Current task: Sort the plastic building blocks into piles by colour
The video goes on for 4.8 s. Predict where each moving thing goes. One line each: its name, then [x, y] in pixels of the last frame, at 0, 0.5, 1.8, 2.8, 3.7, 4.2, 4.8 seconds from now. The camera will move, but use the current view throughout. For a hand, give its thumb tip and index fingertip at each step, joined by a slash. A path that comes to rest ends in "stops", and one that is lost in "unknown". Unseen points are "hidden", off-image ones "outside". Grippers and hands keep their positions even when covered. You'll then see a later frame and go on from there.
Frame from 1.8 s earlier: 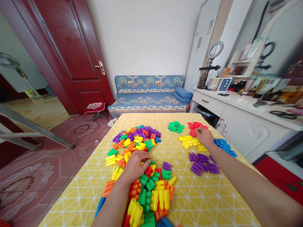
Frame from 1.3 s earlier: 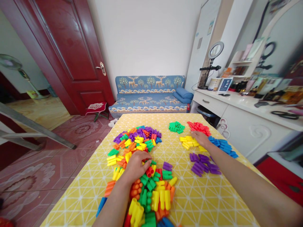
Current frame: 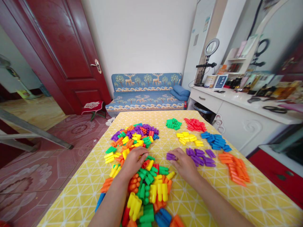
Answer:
purple building block: [171, 156] [208, 159] hidden hidden hidden hidden hidden
green building block: [164, 170] [164, 170] [165, 168] [166, 135] [167, 128] stops
blue building block: [156, 137] [156, 137] [156, 137] [156, 137] [156, 137] [155, 136] [154, 148]
left hand: [148, 153]/[151, 154] [148, 154]/[151, 155] [149, 155]/[151, 154] [149, 156]/[150, 154] [149, 155]/[151, 155] [149, 155]/[151, 154] [150, 160]/[152, 148]
right hand: [173, 160]/[168, 153] [202, 158]/[200, 153] [159, 167]/[159, 167] [163, 144]/[164, 138] [159, 137]/[166, 130] [161, 144]/[155, 133] [154, 155]/[149, 143]

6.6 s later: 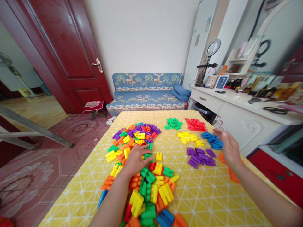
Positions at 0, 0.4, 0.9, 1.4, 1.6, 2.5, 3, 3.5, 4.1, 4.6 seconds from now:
green building block: [168, 172] [168, 171] [166, 162] [167, 162] [167, 162] [168, 134] [169, 129] stops
right hand: [222, 135]/[214, 131] [168, 178]/[163, 170] [166, 164]/[164, 160] [169, 160]/[166, 157] [169, 160]/[166, 157] [169, 135]/[170, 134] [165, 137]/[167, 135] [165, 136]/[165, 135] [161, 137]/[162, 132] [160, 140]/[161, 129]

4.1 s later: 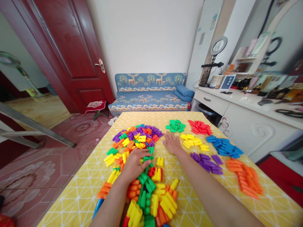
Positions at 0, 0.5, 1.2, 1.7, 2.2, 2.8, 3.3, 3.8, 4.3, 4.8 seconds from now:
purple building block: [160, 134] [160, 134] [163, 144] [171, 159] [189, 160] stops
purple building block: hidden hidden [161, 148] [160, 155] [160, 155] [160, 155] [159, 155] [167, 159] [189, 147] [213, 155]
right hand: [163, 140]/[164, 134] [162, 143]/[163, 131] [161, 149]/[160, 140] [169, 160]/[167, 159] [188, 156]/[185, 156] [179, 159]/[173, 155] [157, 170]/[155, 158] [170, 162]/[168, 161] [188, 152]/[187, 144] [210, 151]/[209, 151]

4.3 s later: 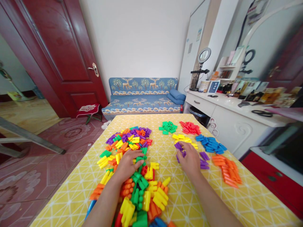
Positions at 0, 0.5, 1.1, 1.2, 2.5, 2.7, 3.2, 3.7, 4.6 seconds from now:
purple building block: [179, 146] [201, 153] hidden hidden hidden hidden hidden hidden hidden
red building block: [149, 143] [149, 143] [149, 143] [149, 143] [148, 148] [153, 147] [183, 128] hidden hidden
right hand: [179, 150]/[178, 144] [199, 149]/[198, 149] [191, 149]/[190, 151] [191, 150]/[191, 150] [151, 149]/[149, 146] [154, 148]/[155, 146] [186, 130]/[183, 129] [185, 128]/[182, 129] [148, 147]/[145, 142]

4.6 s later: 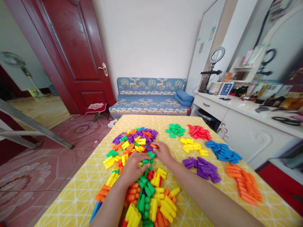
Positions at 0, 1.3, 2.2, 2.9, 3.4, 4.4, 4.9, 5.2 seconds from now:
orange building block: [154, 146] [237, 176] [235, 179] stops
yellow building block: [162, 173] [162, 173] [167, 178] [200, 148] hidden hidden hidden hidden
yellow building block: hidden [156, 179] [156, 179] [156, 179] [156, 179] [156, 179] [152, 190] [155, 184]
right hand: [154, 149]/[151, 144] [234, 174]/[232, 171] [166, 181]/[162, 171] [199, 150]/[198, 146] [191, 144]/[189, 140] [159, 190]/[155, 172] [155, 195]/[154, 189] [157, 188]/[160, 185]

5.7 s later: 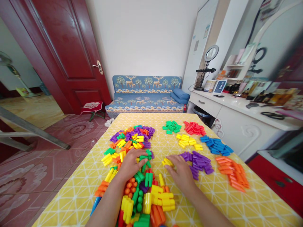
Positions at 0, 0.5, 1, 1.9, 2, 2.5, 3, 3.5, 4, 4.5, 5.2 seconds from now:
yellow building block: [167, 162] [164, 157] [175, 143] stops
red building block: [149, 172] [149, 172] [149, 172] [149, 172] [149, 172] [152, 172] [152, 171] [188, 127] [194, 126] hidden hidden
yellow building block: hidden hidden hidden [156, 197] [156, 197] [156, 197] [156, 197] [156, 197] [156, 197] [156, 197] [153, 175]
right hand: [167, 165]/[165, 159] [168, 159]/[160, 157] [177, 145]/[172, 145] [154, 180]/[148, 172] [152, 181]/[146, 171] [154, 169]/[152, 168] [152, 178]/[149, 170] [187, 130]/[189, 127] [195, 129]/[196, 128] [187, 131]/[185, 127] [155, 185]/[152, 168]

